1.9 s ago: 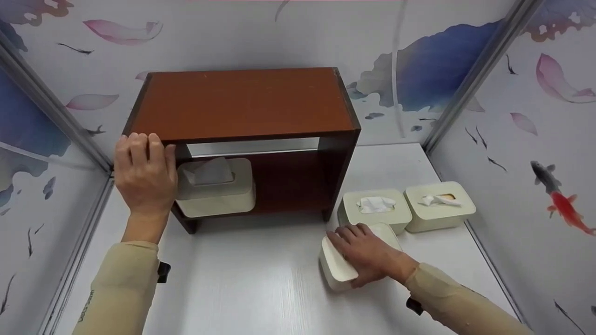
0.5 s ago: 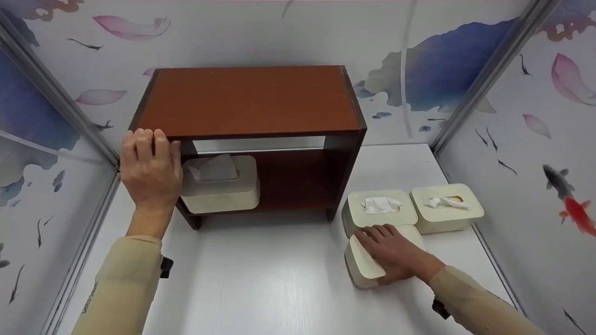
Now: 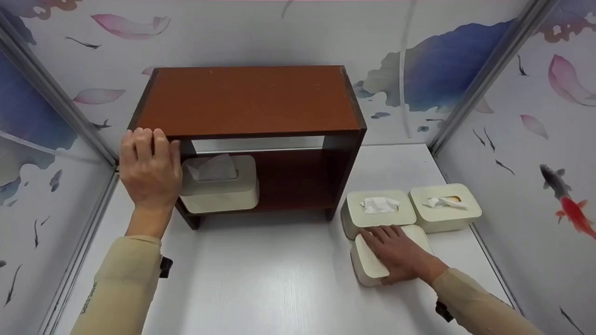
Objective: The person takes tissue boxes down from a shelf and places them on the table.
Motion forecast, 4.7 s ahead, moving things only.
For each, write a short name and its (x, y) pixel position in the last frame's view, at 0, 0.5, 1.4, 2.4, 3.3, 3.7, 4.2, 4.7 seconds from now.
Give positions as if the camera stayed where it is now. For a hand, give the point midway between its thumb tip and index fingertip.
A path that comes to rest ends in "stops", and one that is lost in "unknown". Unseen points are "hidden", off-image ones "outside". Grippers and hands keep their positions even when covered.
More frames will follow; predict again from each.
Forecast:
cream tissue box: (219, 182) (219, 182) (219, 182) (216, 182) (215, 182) (216, 182) (215, 189) (230, 191)
right hand: (372, 255) (374, 257) (309, 236) (238, 192) (227, 181) (227, 180) (229, 185) (243, 190)

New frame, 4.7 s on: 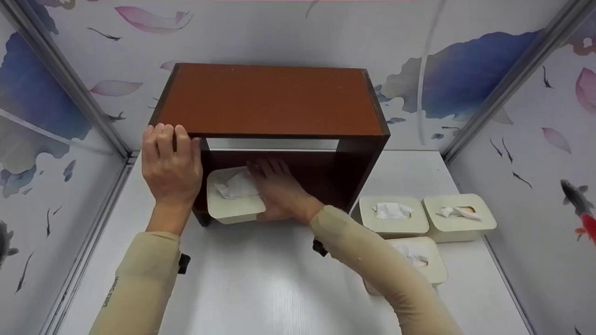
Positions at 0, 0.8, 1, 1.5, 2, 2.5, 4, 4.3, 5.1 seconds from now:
cream tissue box: (247, 192) (260, 198) (268, 200) (297, 205) (328, 212) (357, 225) (473, 225) (486, 235) (488, 259)
right hand: (257, 190) (273, 197) (282, 198) (309, 204) (338, 211) (366, 224) (485, 228) (497, 237) (497, 259)

